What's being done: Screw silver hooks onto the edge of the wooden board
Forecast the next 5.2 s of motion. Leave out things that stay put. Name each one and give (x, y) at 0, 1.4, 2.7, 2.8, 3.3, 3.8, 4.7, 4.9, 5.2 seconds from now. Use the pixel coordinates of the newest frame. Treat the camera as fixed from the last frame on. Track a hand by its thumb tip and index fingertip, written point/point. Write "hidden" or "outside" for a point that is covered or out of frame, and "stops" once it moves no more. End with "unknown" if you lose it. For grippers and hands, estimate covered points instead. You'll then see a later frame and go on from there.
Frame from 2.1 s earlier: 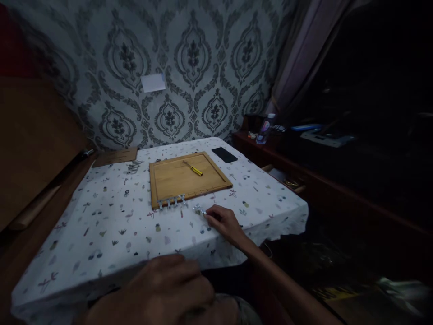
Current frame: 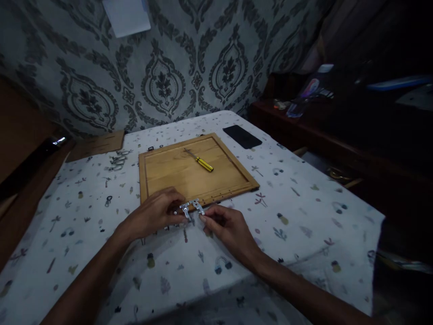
yellow-handled screwdriver: (202, 162) (202, 162) (202, 162) (202, 162) (202, 162) (202, 162) (197, 160) (199, 159) (210, 158)
left hand: (187, 218)/(186, 206) (196, 223)/(192, 210) (201, 218)/(194, 208) stops
right hand: (201, 217)/(202, 221) (200, 219)/(201, 226) (204, 222)/(200, 225) (204, 222)/(200, 225) (205, 221)/(199, 221) (204, 219)/(199, 222) (204, 170)/(197, 166) (205, 167)/(200, 166) (211, 160)/(206, 157)

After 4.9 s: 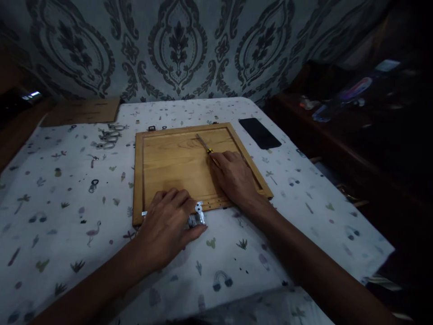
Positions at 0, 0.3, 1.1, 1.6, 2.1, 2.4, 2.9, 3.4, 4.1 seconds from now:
yellow-handled screwdriver: (210, 152) (225, 155) (251, 191) (238, 194) (236, 195) (234, 197) (235, 201) stops
right hand: (215, 163)/(208, 160) (226, 157)/(221, 151) (265, 179)/(255, 180) (241, 187)/(238, 186) (237, 189)/(235, 187) (229, 194)/(229, 189) (231, 197)/(232, 194) (234, 193)/(234, 192) (238, 195)/(238, 193)

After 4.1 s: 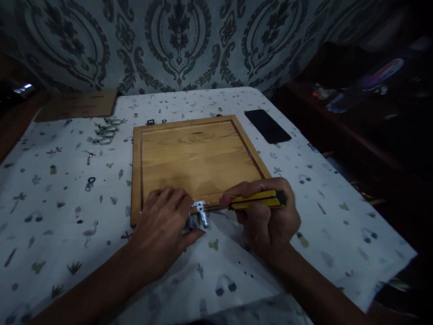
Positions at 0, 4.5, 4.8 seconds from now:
yellow-handled screwdriver: (245, 203) (250, 218) (250, 219)
left hand: (199, 228)/(193, 210) (96, 160)/(90, 152) (96, 159)/(91, 152)
right hand: (245, 198)/(246, 195) (255, 211)/(237, 207) unknown

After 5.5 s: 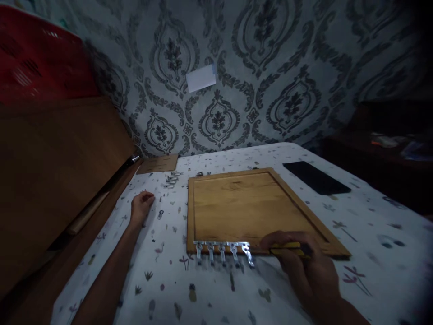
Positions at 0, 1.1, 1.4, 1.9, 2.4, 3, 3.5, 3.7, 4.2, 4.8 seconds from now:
left hand: (155, 193)/(152, 190) (233, 235)/(228, 235) (239, 243)/(242, 246) (242, 246)/(246, 251) (243, 247)/(249, 250) (248, 248)/(252, 253) (241, 245)/(246, 252) (241, 245)/(244, 253) (241, 245)/(245, 251) (244, 247)/(245, 253)

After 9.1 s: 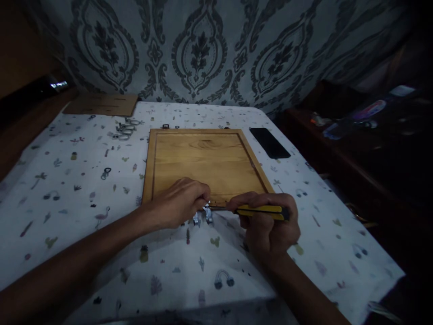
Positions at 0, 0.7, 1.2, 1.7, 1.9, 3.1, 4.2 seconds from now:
left hand: (201, 201)/(205, 207) (205, 203)/(208, 210) (199, 186)/(205, 194) (131, 149)/(137, 149) (112, 145)/(110, 143) (109, 153)/(106, 151) unknown

